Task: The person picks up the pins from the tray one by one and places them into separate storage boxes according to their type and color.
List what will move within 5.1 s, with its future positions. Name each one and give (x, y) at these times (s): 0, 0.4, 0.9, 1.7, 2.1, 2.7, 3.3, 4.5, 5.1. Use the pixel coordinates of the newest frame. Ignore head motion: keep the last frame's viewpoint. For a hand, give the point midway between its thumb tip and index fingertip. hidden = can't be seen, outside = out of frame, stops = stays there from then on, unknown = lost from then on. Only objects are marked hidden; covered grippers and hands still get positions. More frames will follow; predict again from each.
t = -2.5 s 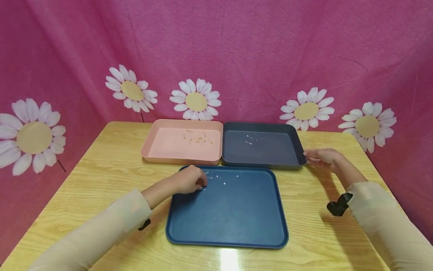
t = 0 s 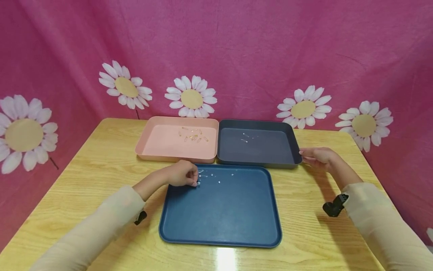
silver paper clip: (198, 184) (203, 179) (212, 168) (229, 151) (238, 142) (245, 141) stops
left hand: (199, 182) (204, 176) (214, 167) (228, 151) (236, 142) (239, 133) (234, 135) (205, 161) (201, 174)

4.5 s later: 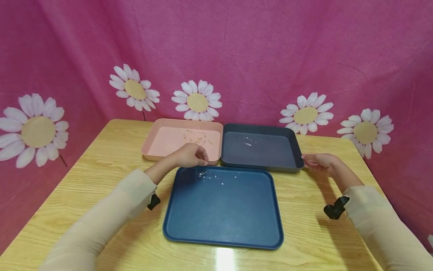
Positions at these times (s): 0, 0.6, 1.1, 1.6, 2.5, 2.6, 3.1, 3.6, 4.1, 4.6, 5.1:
silver paper clip: (202, 175) (201, 177) (197, 180) (197, 184) (206, 187) (209, 187) (227, 179) (244, 163) (255, 146) (262, 141) (262, 143)
left hand: (210, 163) (205, 175) (201, 180) (200, 180) (207, 185) (210, 184) (227, 178) (242, 161) (253, 145) (259, 138) (251, 142)

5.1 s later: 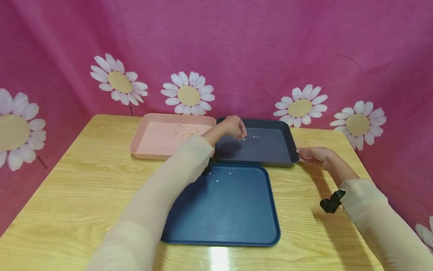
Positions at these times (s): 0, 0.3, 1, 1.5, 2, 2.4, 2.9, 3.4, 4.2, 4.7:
silver paper clip: (201, 176) (201, 176) (201, 176) (200, 177) (203, 184) (202, 185) (205, 189) (220, 187) (238, 163) (246, 145)
left hand: (245, 137) (232, 142) (210, 162) (202, 174) (203, 180) (202, 181) (205, 186) (219, 184) (235, 161) (243, 144)

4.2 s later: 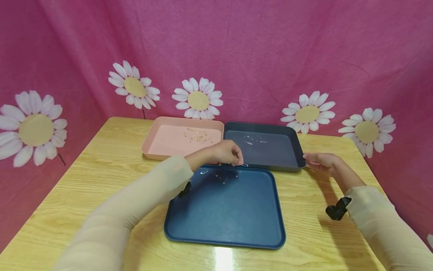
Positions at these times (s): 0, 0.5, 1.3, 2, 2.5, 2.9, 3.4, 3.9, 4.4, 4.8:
silver paper clip: (244, 165) (252, 148) (255, 144) stops
silver paper clip: (204, 172) (204, 172) (204, 172) (204, 172) (205, 174) (206, 176) (208, 184) (207, 186) (219, 167) (230, 154)
left hand: (242, 163) (250, 147) (255, 143) (231, 154) (214, 170) (210, 174) (210, 181) (210, 184) (220, 167) (229, 154)

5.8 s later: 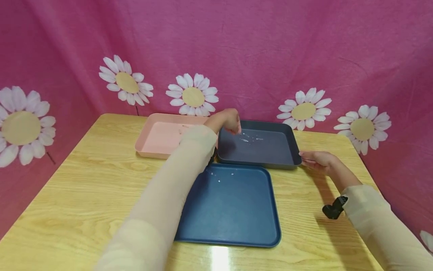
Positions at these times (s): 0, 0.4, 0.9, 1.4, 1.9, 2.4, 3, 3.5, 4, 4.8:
silver paper clip: (212, 175) (212, 175) (212, 175) (212, 175) (212, 175) (211, 174) (205, 182) (204, 181) (215, 186) (236, 165)
left hand: (239, 133) (238, 131) (237, 130) (234, 137) (223, 158) (213, 171) (205, 179) (204, 178) (214, 183) (234, 164)

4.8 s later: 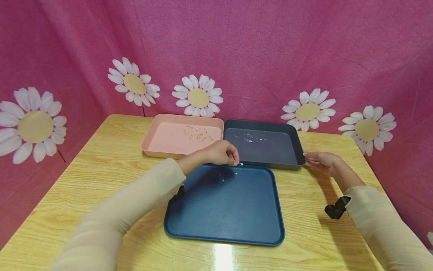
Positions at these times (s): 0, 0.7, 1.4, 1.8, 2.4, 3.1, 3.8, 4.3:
silver paper clip: (240, 164) (247, 144) (248, 139) (241, 145) stops
silver paper clip: (223, 180) (223, 180) (223, 180) (223, 180) (223, 180) (224, 180) (221, 187) (226, 193)
left hand: (238, 163) (244, 144) (246, 137) (241, 136) (232, 151) (226, 177) (222, 183) (226, 189)

